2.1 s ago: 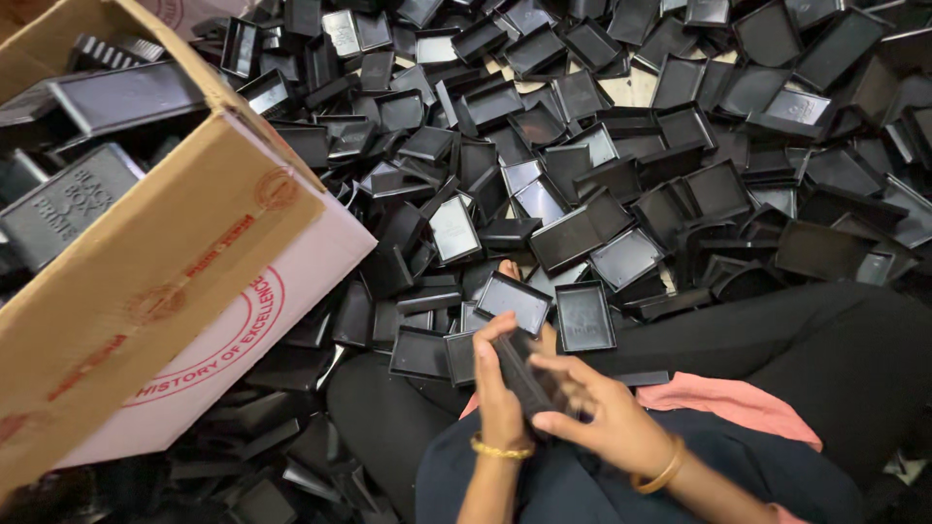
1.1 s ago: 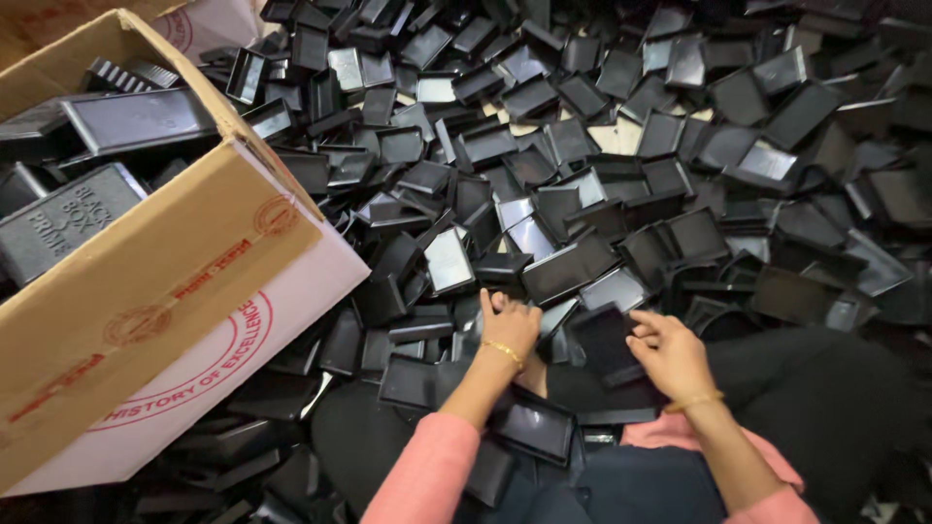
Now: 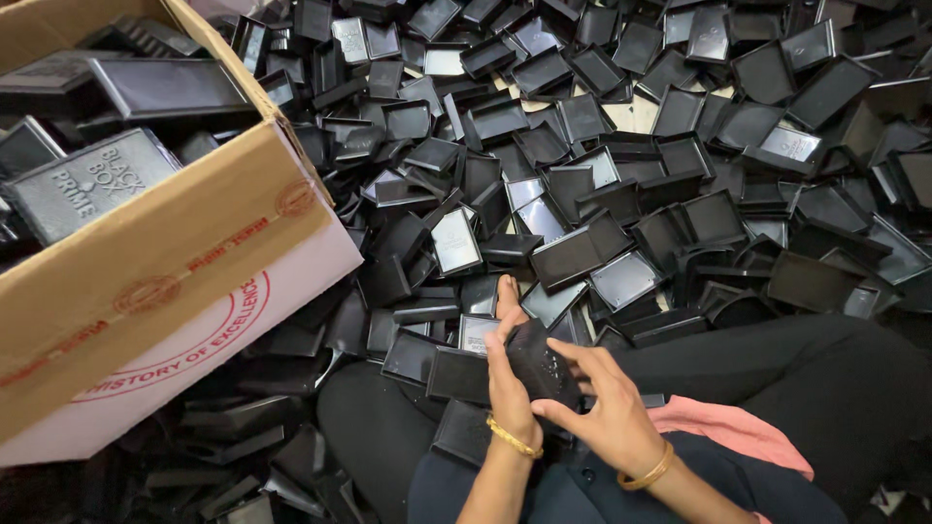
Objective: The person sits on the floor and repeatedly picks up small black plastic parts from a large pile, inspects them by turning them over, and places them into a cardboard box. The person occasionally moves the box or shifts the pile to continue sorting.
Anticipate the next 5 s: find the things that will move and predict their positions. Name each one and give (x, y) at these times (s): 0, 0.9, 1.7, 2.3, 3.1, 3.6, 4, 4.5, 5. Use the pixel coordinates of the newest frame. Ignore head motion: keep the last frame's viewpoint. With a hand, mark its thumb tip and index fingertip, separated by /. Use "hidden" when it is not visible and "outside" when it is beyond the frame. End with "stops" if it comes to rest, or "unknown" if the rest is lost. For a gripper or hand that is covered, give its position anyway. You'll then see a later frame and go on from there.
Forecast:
glossy black case half: (530, 371) (472, 441) hidden hidden hidden hidden hidden hidden hidden
black plastic case half: hidden hidden hidden (293, 230) (492, 386) (477, 378) (485, 414) (491, 499) hidden
black plastic case half: hidden (464, 375) (528, 361) (535, 362) (528, 363) (496, 384) (492, 409) hidden hidden
black plastic case half: hidden hidden hidden hidden (342, 326) (342, 326) (342, 326) (342, 326) (409, 380)
black plastic case half: hidden hidden hidden hidden hidden hidden (469, 355) (469, 355) (482, 339)
left hand: (487, 338)/(523, 314) (475, 426)/(441, 426) (476, 498)/(442, 487) (335, 248)/(307, 233) (471, 361)/(480, 327) (452, 377)/(461, 316) (443, 368)/(438, 389) (392, 363)/(384, 365) (365, 371)/(369, 340)
right hand: (542, 406)/(555, 345) (464, 382)/(464, 336) (526, 399)/(534, 354) (527, 398)/(536, 345) (534, 408)/(545, 341) (502, 448)/(507, 380) (516, 440)/(508, 402) (521, 518)/(497, 460) (476, 320)/(487, 288)

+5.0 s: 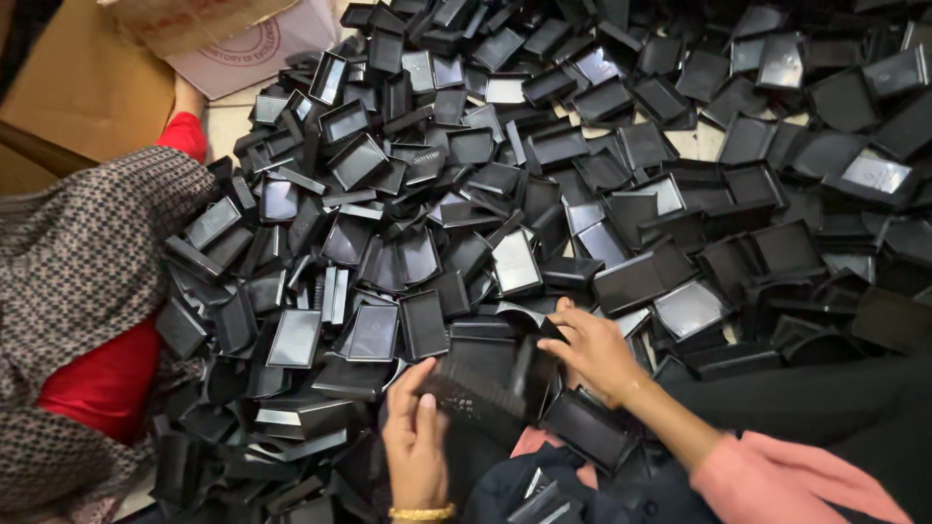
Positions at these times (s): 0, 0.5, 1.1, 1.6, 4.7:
black plastic case half: (469, 400) (520, 398) (534, 432) (613, 442) hidden
black plastic case half: (539, 364) (552, 379) (540, 430) hidden hidden
left hand: (425, 389)/(428, 358) (485, 365)/(522, 337) (471, 372)/(495, 394) (561, 411)/(566, 402) (312, 234)/(315, 222)
right hand: (533, 343)/(545, 313) (540, 410)/(549, 342) (541, 474)/(526, 444) (627, 447)/(604, 432) outside

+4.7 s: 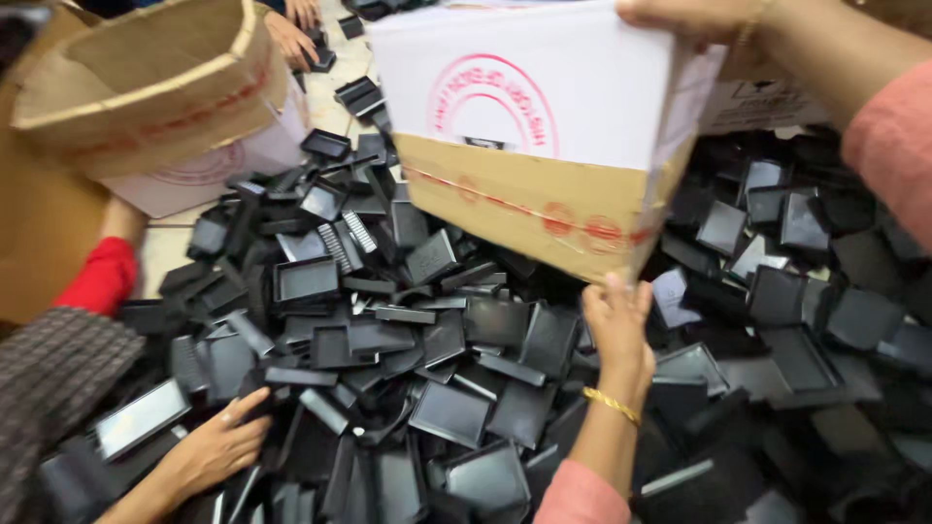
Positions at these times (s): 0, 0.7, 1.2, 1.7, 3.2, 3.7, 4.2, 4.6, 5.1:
white and brown cardboard box: (539, 138) outside outside (723, 111) (776, 319) (790, 310) (804, 302) (814, 295) (893, 380)
left hand: (270, 402)/(275, 385) outside (708, 348)/(679, 307) (541, 297)/(553, 271) (578, 488)/(589, 424) outside outside outside outside
right hand: (606, 34)/(628, 29) outside outside (747, 253)/(748, 181) (769, 360)/(753, 295) unknown

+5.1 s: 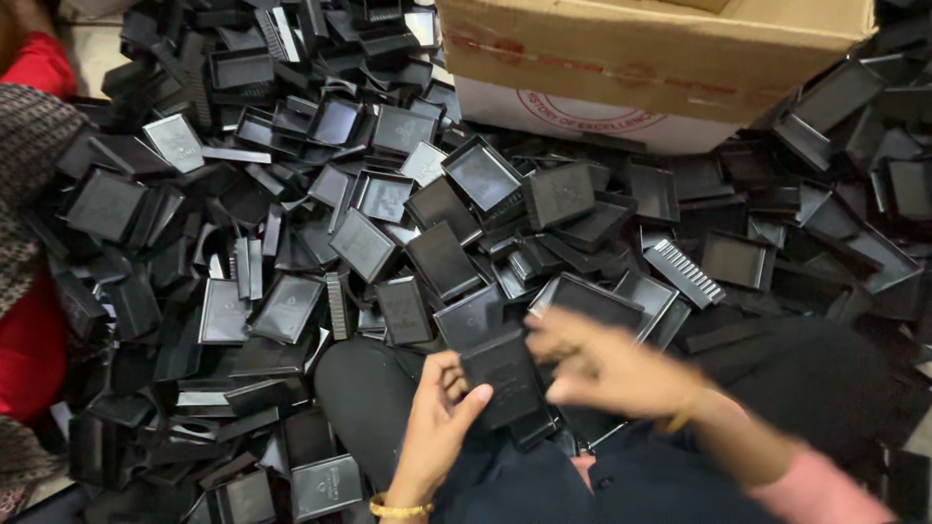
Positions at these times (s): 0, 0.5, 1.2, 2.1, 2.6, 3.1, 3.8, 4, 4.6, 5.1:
black plastic case half: (524, 398) (525, 395) (520, 334) (500, 353) hidden hidden hidden hidden hidden hidden
black plastic case half: (594, 303) (594, 303) (552, 298) (507, 343) hidden hidden hidden hidden hidden hidden
black plastic case half: (443, 262) (443, 262) (443, 262) (443, 262) (443, 251) (498, 315) (473, 312) (501, 317) (494, 353) hidden
ribbed black case half: hidden hidden hidden (582, 308) (582, 308) (578, 264) (516, 316) (513, 317) (503, 350) hidden
left hand: (489, 390)/(475, 364) (511, 380)/(493, 350) (501, 282)/(522, 269) (459, 306)/(449, 333) (489, 303)/(478, 277) (463, 300)/(450, 263) (439, 281)/(473, 254) (468, 283)/(486, 252) (469, 305)/(459, 326) (506, 262)/(494, 253)
right hand: (557, 367)/(539, 326) (614, 139)/(603, 111) (562, 339)/(569, 308) (527, 373)/(524, 340) (608, 186)/(605, 156) (603, 283)/(603, 240) (535, 358)/(536, 288) (526, 341)/(526, 279) (530, 359)/(516, 345) (633, 158)/(614, 156)

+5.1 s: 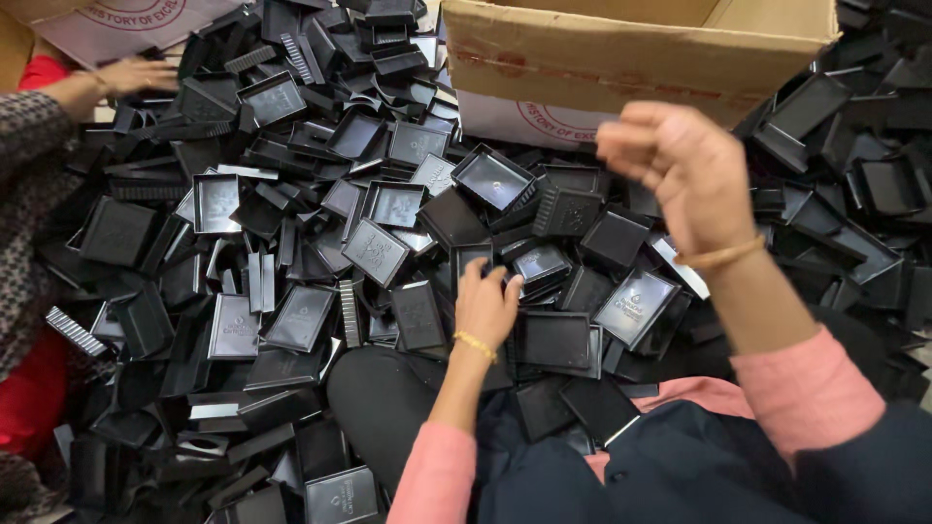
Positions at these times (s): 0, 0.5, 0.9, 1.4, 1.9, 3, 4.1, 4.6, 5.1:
black plastic case half: (472, 265) (521, 324) (517, 337) (522, 334) (524, 363) hidden hidden hidden hidden
black plastic case half: hidden (564, 284) (528, 339) (526, 339) (525, 363) hidden hidden hidden hidden
black plastic case half: hidden hidden hidden hidden (563, 338) (536, 317) (504, 344) outside hidden
black plastic case half: (451, 218) (451, 218) (451, 218) (451, 218) (451, 218) (451, 218) (451, 218) (451, 218) (471, 302)
embossed black case half: (635, 307) (635, 307) (635, 307) (635, 307) (635, 307) (635, 307) (635, 307) (635, 307) (631, 327)
left hand: (513, 270)/(500, 262) (490, 332)/(474, 293) (485, 308)/(509, 288) (483, 306)/(512, 295) (470, 311)/(483, 331) (470, 308)/(487, 303) (444, 311)/(464, 327) (445, 221)/(412, 200) (448, 276)/(439, 260)
right hand: (634, 161)/(616, 161) (558, 307)/(554, 278) (528, 381)/(536, 341) (524, 376)/(524, 314) (528, 387)/(527, 379) (548, 330)/(537, 291) (533, 375)/(536, 349) (625, 177)/(614, 157) (655, 346)/(610, 293)

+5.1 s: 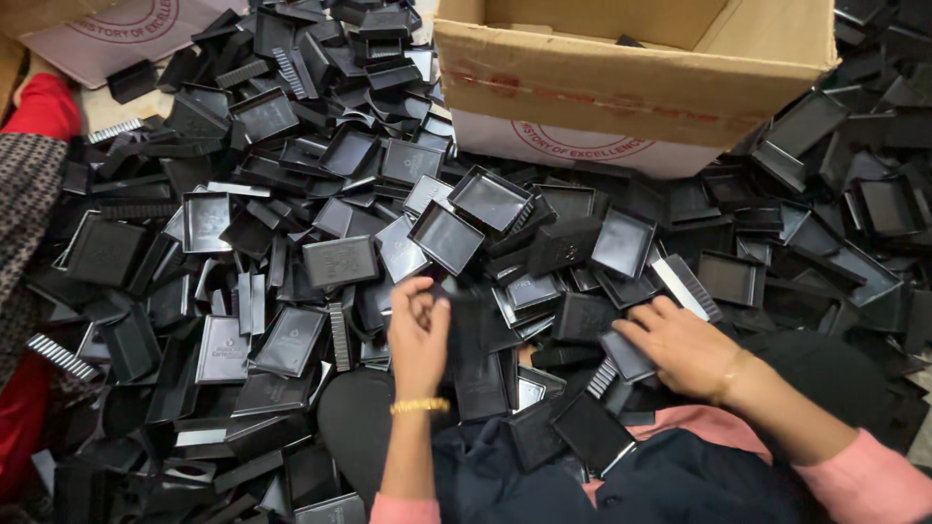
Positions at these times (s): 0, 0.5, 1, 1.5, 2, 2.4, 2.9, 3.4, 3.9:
black plastic case half: (466, 327) (511, 338) (531, 347) (532, 379) outside hidden hidden hidden hidden
embossed black case half: (629, 351) (552, 349) (545, 353) (539, 377) hidden hidden hidden hidden hidden
black plastic case half: (446, 237) (446, 237) (446, 237) (446, 237) (446, 237) (440, 232) (477, 283) (516, 350) (517, 360)
black plastic case half: hidden hidden hidden (636, 339) (636, 339) (619, 337) (618, 332) (534, 342) (523, 353)
left hand: (444, 297)/(434, 281) (501, 325)/(504, 313) (497, 324)/(526, 305) (499, 322)/(489, 340) (491, 277)/(477, 264) (491, 278)/(483, 270) (449, 294)/(432, 255) (489, 310)/(519, 289) (462, 306)/(485, 325)
right hand: (653, 368)/(608, 314) (543, 386)/(559, 315) (529, 386)/(544, 317) (532, 413)/(537, 377) (636, 190)/(615, 161) (577, 367)/(601, 302) (589, 351)/(633, 283) (535, 379)/(549, 315) (533, 393)/(532, 357)

